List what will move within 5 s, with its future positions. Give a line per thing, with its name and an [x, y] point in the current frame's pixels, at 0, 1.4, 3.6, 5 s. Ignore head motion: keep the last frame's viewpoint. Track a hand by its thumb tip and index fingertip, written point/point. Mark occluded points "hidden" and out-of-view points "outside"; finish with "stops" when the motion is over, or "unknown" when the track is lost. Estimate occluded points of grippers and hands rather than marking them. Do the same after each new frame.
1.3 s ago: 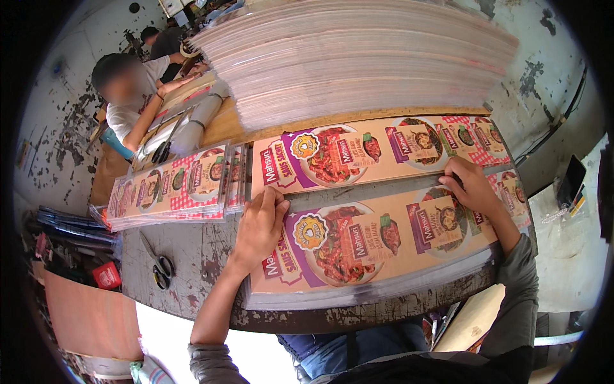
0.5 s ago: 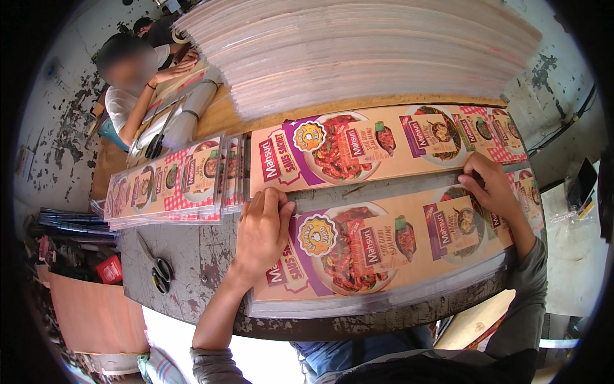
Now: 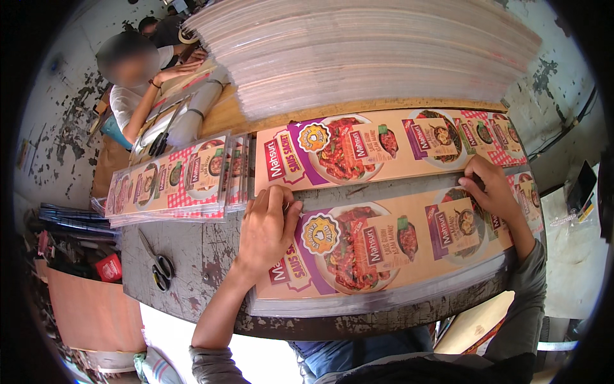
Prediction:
printed sauce display card in clear sleeve: [414, 235] [416, 236] [432, 226] [326, 155]
left hand: [294, 204]/[284, 198] [300, 210]/[299, 204] [250, 183]/[246, 155] [204, 191]/[225, 174]
right hand: [462, 181]/[472, 178] [458, 189]/[472, 182] [482, 158]/[489, 160] [512, 136]/[517, 124]

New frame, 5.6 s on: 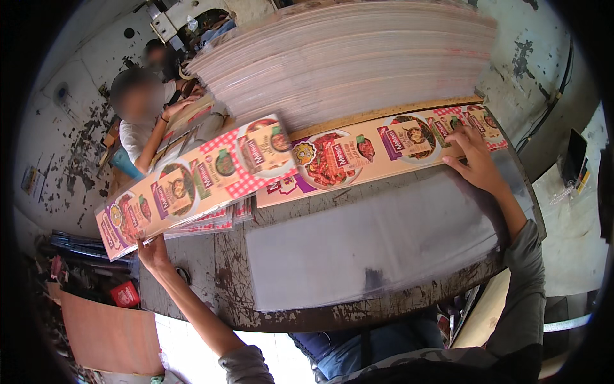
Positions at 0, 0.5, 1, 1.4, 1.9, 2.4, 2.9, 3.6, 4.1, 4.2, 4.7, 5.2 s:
printed sauce display card: [376, 147] [376, 147] [376, 147] [376, 147] [382, 139] [384, 136] [381, 144] [380, 143] [379, 141] [379, 137] [379, 138] [380, 145]
left hand: [135, 232]/[139, 219] [145, 229]/[144, 226] [154, 216]/[142, 214] [227, 203]/[211, 180] [241, 202]/[228, 184] [327, 245]/[313, 206] [303, 228]/[295, 197] [259, 214]/[267, 187] [251, 210]/[258, 185] [245, 204]/[253, 178] [246, 202]/[255, 185] [277, 208]/[275, 192]
right hand: [448, 157]/[452, 142] [453, 154]/[455, 143] [444, 162]/[441, 140] [446, 160]/[442, 142] [460, 146]/[453, 134] [459, 144]/[452, 134] [448, 159]/[445, 140] [455, 160]/[454, 129] [456, 152]/[455, 126] [458, 145]/[456, 122] [457, 150]/[454, 126] [454, 159]/[450, 131]

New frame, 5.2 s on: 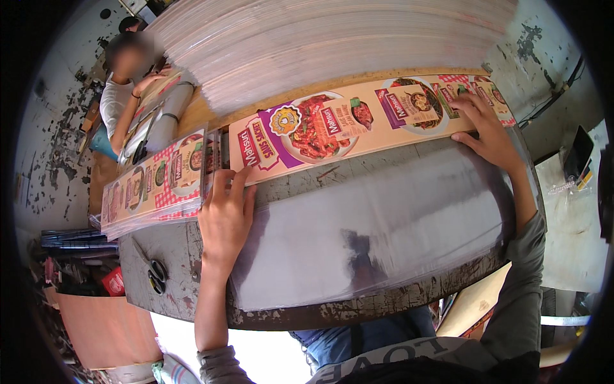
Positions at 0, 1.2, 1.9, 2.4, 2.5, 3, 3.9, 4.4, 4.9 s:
left hand: [250, 188]/[246, 170] [260, 209]/[249, 182] [284, 264]/[273, 200] [296, 224]/[284, 191] [295, 221]/[286, 192] [298, 217]/[292, 191] [287, 221]/[294, 205] [292, 219]/[294, 205] [294, 218]/[295, 212]
right hand: [456, 134]/[454, 103] [460, 131]/[456, 106] [452, 179]/[463, 154] [451, 163]/[465, 149] [451, 162]/[465, 149] [445, 132]/[452, 114] [403, 105]/[406, 76] stops

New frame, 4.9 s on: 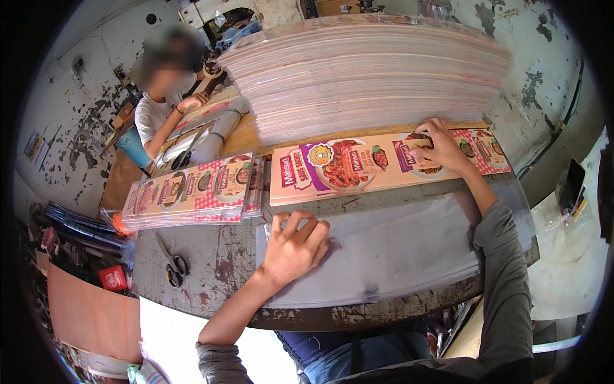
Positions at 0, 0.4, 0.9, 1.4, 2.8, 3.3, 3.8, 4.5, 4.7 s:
printed sauce display card: [390, 158] [393, 159] [398, 170] [406, 137] [408, 186] [406, 190] [409, 189] [408, 201] [407, 203]
clear plastic sleeve: [395, 250] [395, 250] [395, 250] [399, 247] [388, 256] [381, 257] [380, 258] [386, 261] [385, 262]
left hand: [319, 236]/[322, 230] [322, 232]/[321, 224] [320, 229]/[319, 221] [312, 234]/[320, 224] [279, 231]/[271, 220] [272, 231]/[262, 214] stops
right hand: [411, 153]/[419, 132] [415, 151]/[424, 127] [419, 153]/[427, 137] [438, 117]/[450, 112] [439, 166]/[452, 159] [442, 170]/[452, 161] [446, 169]/[453, 162] [436, 184]/[442, 177] [434, 186]/[438, 179]

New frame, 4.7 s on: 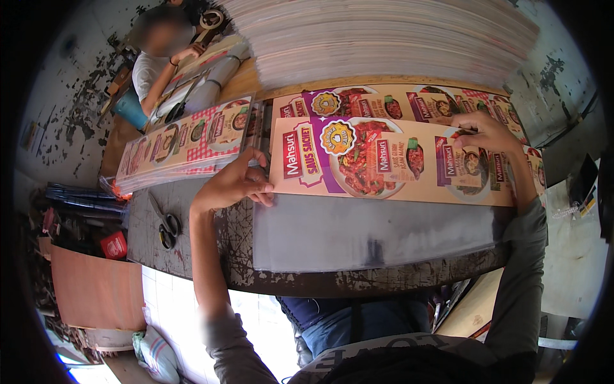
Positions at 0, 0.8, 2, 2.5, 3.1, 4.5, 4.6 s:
printed sauce display card: [425, 159] [424, 160] [427, 190] [428, 197] [436, 191] stops
clear plastic sleeve: [395, 224] [396, 223] [399, 218] [401, 218] [405, 212] stops
left hand: [271, 184]/[264, 167] [270, 182]/[267, 161] [271, 185]/[271, 155] [272, 185]/[276, 160] [275, 182]/[280, 165] stops
right hand: [452, 146]/[457, 140] [427, 140]/[421, 123] [433, 162]/[416, 146] [431, 170]/[418, 155] [558, 164]/[559, 155] [570, 189]/[578, 180] [570, 188]/[578, 179]

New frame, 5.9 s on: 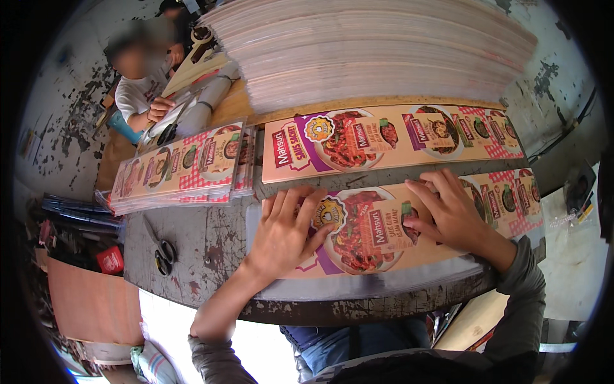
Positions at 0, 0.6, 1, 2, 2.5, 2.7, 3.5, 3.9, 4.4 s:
left hand: [329, 227]/[320, 191] [327, 229]/[321, 198] [329, 227]/[319, 197] [313, 209]/[298, 199] [317, 212]/[301, 195] [316, 212]/[300, 196] [317, 212]/[300, 200] stops
right hand: [409, 224]/[413, 183] [406, 228]/[413, 186] [407, 231]/[421, 197] [439, 204]/[453, 189] stops

